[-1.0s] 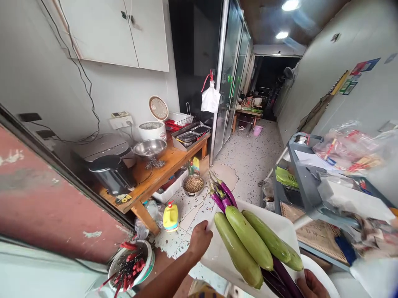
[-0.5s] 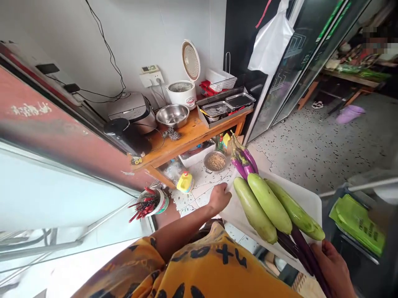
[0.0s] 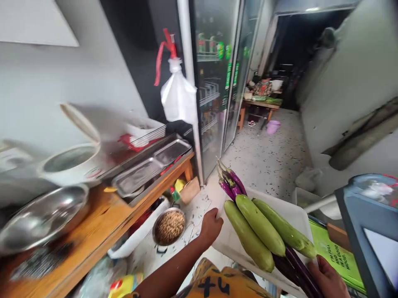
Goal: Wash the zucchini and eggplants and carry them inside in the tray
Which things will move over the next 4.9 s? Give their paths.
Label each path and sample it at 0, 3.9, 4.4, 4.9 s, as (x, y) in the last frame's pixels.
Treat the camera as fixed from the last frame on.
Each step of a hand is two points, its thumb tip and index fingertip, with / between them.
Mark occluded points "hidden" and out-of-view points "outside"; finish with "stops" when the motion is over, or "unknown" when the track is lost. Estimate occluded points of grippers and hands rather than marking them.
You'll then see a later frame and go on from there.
white tray of zucchini and eggplants: (262, 238) (307, 87) (300, 85) (292, 85)
left hand: (218, 222)/(218, 222) (299, 88)/(299, 89) (293, 86)/(293, 86) (289, 85)/(289, 86)
right hand: (308, 259)/(307, 267) (315, 86)/(314, 87) (306, 84)/(305, 86) (296, 84)/(296, 85)

